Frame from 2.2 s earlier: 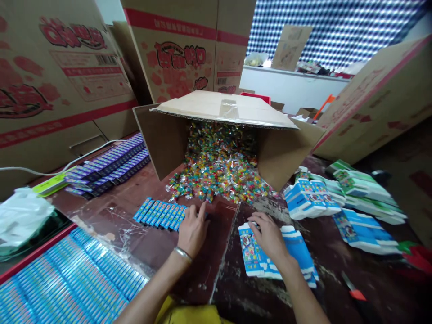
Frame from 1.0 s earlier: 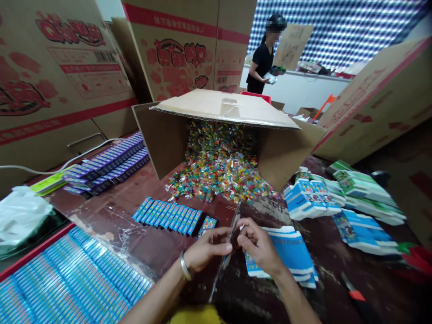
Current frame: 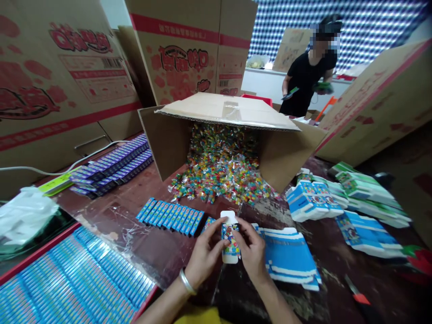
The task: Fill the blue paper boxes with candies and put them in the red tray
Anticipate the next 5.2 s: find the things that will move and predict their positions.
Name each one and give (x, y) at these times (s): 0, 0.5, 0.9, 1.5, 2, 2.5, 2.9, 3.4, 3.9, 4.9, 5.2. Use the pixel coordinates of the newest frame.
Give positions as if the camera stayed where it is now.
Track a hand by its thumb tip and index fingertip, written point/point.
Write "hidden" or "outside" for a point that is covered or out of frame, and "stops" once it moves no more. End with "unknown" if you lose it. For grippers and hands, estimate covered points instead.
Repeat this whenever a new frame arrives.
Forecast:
small blue candy box: (230, 239) (230, 246) (228, 248) (226, 246) (220, 231) (228, 232) (225, 232) (227, 239) (227, 241) (238, 232) (231, 232)
small wrapped candy: hidden hidden hidden hidden (235, 203) (231, 215) hidden hidden hidden hidden hidden
left hand: (228, 242)/(227, 222) (227, 240)/(222, 229) (226, 244)/(224, 229) (224, 240)/(219, 234) (219, 241)/(217, 228) (228, 241)/(228, 234) (226, 238)/(223, 227) (229, 240)/(225, 227) (227, 243)/(221, 224) (210, 248)/(226, 218) (210, 242)/(225, 218)
right hand: (235, 232)/(235, 222) (235, 229)/(238, 228) (232, 227)/(235, 230) (242, 216)/(239, 217) (235, 207)/(235, 202) (234, 212)/(237, 214) (231, 219)/(227, 218) (231, 226)/(231, 227) (229, 224)/(232, 226) (234, 246)/(237, 213) (228, 247)/(232, 217)

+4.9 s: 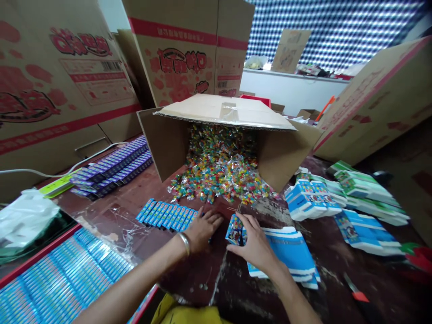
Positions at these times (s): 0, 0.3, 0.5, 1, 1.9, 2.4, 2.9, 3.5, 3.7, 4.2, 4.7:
row of filled blue boxes: (169, 217) (169, 217) (169, 217) (174, 216) (172, 218) (172, 226) (179, 228) (180, 232) (150, 253) outside outside
small blue candy box: (236, 230) (230, 231) (219, 226) (205, 221) (210, 219) (209, 223) (211, 223) hidden hidden hidden hidden
left hand: (209, 247)/(224, 218) (209, 241)/(223, 218) (201, 237)/(216, 214) (185, 223)/(184, 198) (152, 219)/(148, 211) (150, 221)/(150, 215) (173, 222)/(150, 204) (168, 235)/(149, 207) (121, 272)/(107, 237) outside outside
right hand: (232, 245)/(235, 212) (227, 245)/(230, 216) (214, 246)/(220, 214) (200, 239)/(210, 207) (207, 226)/(210, 208) (206, 235)/(202, 216) (207, 236)/(202, 216) (205, 235)/(202, 217) (183, 241)/(179, 222) outside/(78, 319) outside

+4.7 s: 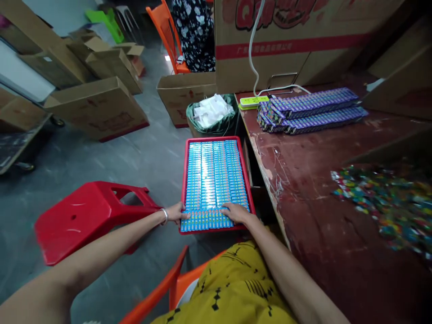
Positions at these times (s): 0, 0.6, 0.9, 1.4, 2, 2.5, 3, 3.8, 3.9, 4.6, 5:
row of filled blue boxes: (206, 220) (206, 219) (206, 218) (206, 218) (219, 217) (251, 219) stops
left hand: (193, 217)/(189, 214) (187, 218)/(186, 216) (194, 222)/(192, 204) (213, 233)/(219, 207) (223, 226)/(225, 199) outside outside outside outside outside outside
right hand: (222, 210)/(223, 207) (226, 214)/(227, 208) (226, 214)/(227, 207) (230, 234)/(226, 204) (236, 237)/(235, 205) outside outside outside outside outside outside

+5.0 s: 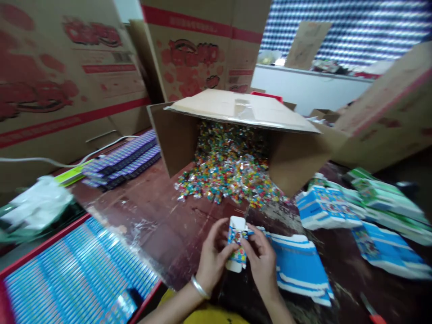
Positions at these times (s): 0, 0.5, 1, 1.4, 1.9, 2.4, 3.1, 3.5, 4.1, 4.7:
small blue candy box: (237, 244) (233, 264) (231, 264) (232, 265) (224, 242) (229, 233) (236, 240) (235, 240) (238, 246) (234, 248)
small wrapped candy: hidden hidden hidden hidden (265, 204) (252, 222) hidden hidden hidden hidden
left hand: (239, 244)/(232, 223) (232, 260)/(226, 242) (234, 259)/(231, 236) (237, 252)/(237, 240) (221, 231)/(214, 229) (224, 236)/(224, 232) (238, 246)/(232, 223) (237, 247)/(232, 226) (239, 249)/(238, 233) (234, 247)/(231, 231)
right hand: (246, 240)/(248, 229) (237, 249)/(243, 243) (235, 240)/(240, 247) (239, 246)/(240, 249) (263, 205)/(267, 204) (262, 217)/(258, 221) (253, 225)/(247, 223) (245, 237)/(242, 225) (243, 237)/(241, 237) (238, 232)/(241, 235)

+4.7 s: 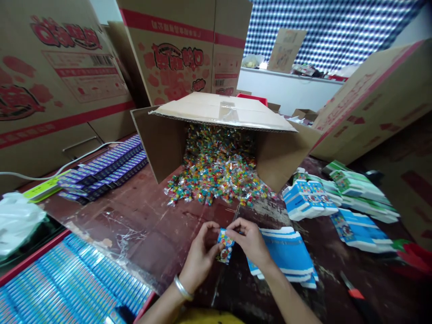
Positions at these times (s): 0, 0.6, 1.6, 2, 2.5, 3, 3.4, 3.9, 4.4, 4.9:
small blue candy box: (225, 246) (220, 242) (163, 222) stops
stack of flat blue boxes: (283, 255) (283, 255) (278, 250) (280, 251) (273, 250) (268, 251) (263, 248) (263, 246) (256, 247) (261, 253)
left hand: (225, 245)/(221, 231) (220, 240)/(219, 229) (248, 274)/(248, 228) (250, 279)/(255, 226) (236, 272)/(242, 223) (220, 267)/(232, 221) (251, 275)/(253, 235) (263, 281)/(264, 243) unknown
right hand: (228, 230)/(230, 233) (219, 260)/(220, 227) (270, 250)/(287, 231) (253, 257)/(270, 236) (249, 251)/(266, 232) (227, 248)/(239, 225) (282, 243)/(298, 228) (263, 242)/(277, 226) (247, 247)/(253, 228) (214, 214)/(211, 214)

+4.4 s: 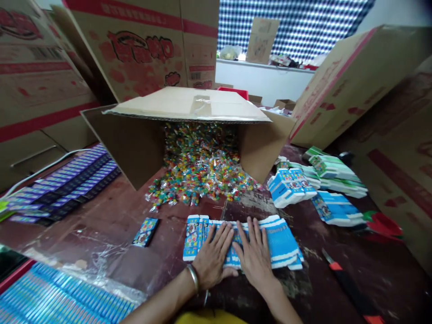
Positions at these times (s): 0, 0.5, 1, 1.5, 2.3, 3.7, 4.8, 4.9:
small blue candy box: (192, 238) (192, 238) (190, 236) (196, 231) (203, 243) (205, 258) (200, 238) (201, 237)
right hand: (236, 244)/(240, 223) (199, 216)/(196, 216) (191, 220)/(188, 215) (198, 218)/(198, 225) (205, 244)/(208, 240) (207, 232)/(214, 240) (237, 204)/(235, 198) (238, 203)/(236, 199)

